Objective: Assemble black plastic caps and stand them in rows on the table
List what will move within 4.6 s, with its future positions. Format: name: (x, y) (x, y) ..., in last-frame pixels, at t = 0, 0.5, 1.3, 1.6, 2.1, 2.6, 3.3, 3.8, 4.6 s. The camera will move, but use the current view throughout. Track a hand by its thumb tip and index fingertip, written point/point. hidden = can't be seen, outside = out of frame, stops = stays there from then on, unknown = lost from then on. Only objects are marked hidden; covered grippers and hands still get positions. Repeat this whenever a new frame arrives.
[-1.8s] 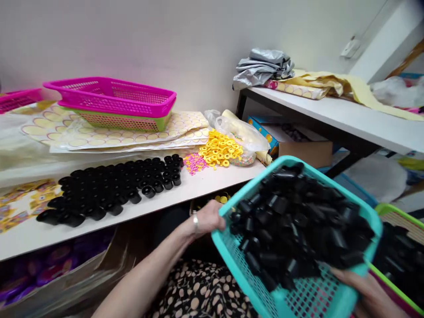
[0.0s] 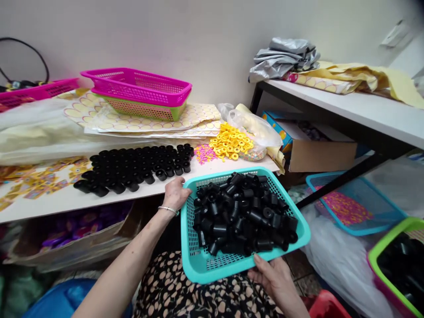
teal basket of black caps: (242, 223) (232, 221) (229, 209) stops
black plastic cap: hidden hidden (269, 198) (276, 194) (254, 190) (245, 183) (198, 157) stops
left hand: (189, 191)/(188, 185) (189, 183)/(186, 176) (251, 220)/(252, 219) (255, 219)/(260, 215) (244, 176)/(242, 177) (255, 194)/(253, 184) (198, 161)/(199, 161) (210, 161)/(211, 161) (234, 199)/(233, 198)
right hand: (256, 254)/(255, 253) (285, 271)/(287, 285) (271, 206)/(268, 196) (277, 202)/(276, 194) (257, 205)/(256, 188) (252, 201)/(251, 184) (255, 195)/(253, 194) (246, 192)/(242, 186) (258, 196)/(258, 187)

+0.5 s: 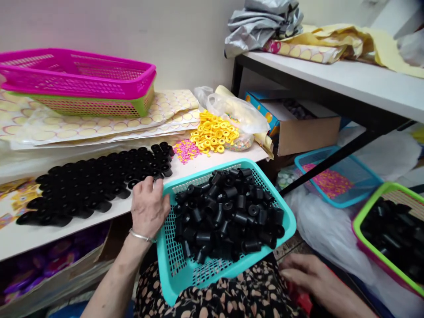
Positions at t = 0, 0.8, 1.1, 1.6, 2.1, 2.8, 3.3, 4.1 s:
teal basket of black caps: (224, 225) (217, 218) stops
black plastic cap: hidden (260, 199) (267, 196) (243, 200) (231, 193) (177, 158) (175, 157) (172, 157)
left hand: (168, 193)/(164, 184) (243, 223)/(244, 221) (247, 222)/(252, 218) (229, 182)/(228, 180) (244, 203)/(241, 190) (177, 163)/(179, 161) (190, 163)/(191, 161) (222, 200)/(222, 200)
right hand: (282, 271)/(285, 281) (263, 206)/(258, 193) (269, 203)/(267, 192) (248, 212)/(244, 195) (242, 207)/(239, 189) (245, 193)/(243, 193) (235, 192)/(230, 186) (248, 196)/(247, 186)

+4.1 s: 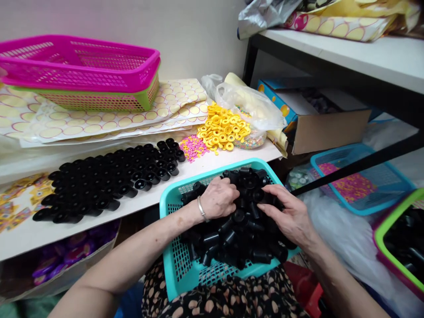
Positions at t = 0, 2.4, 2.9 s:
left hand: (233, 204)/(232, 203) (139, 199)/(133, 194) (153, 193)/(145, 182)
right hand: (262, 203)/(261, 192) (186, 173)/(181, 156) unknown

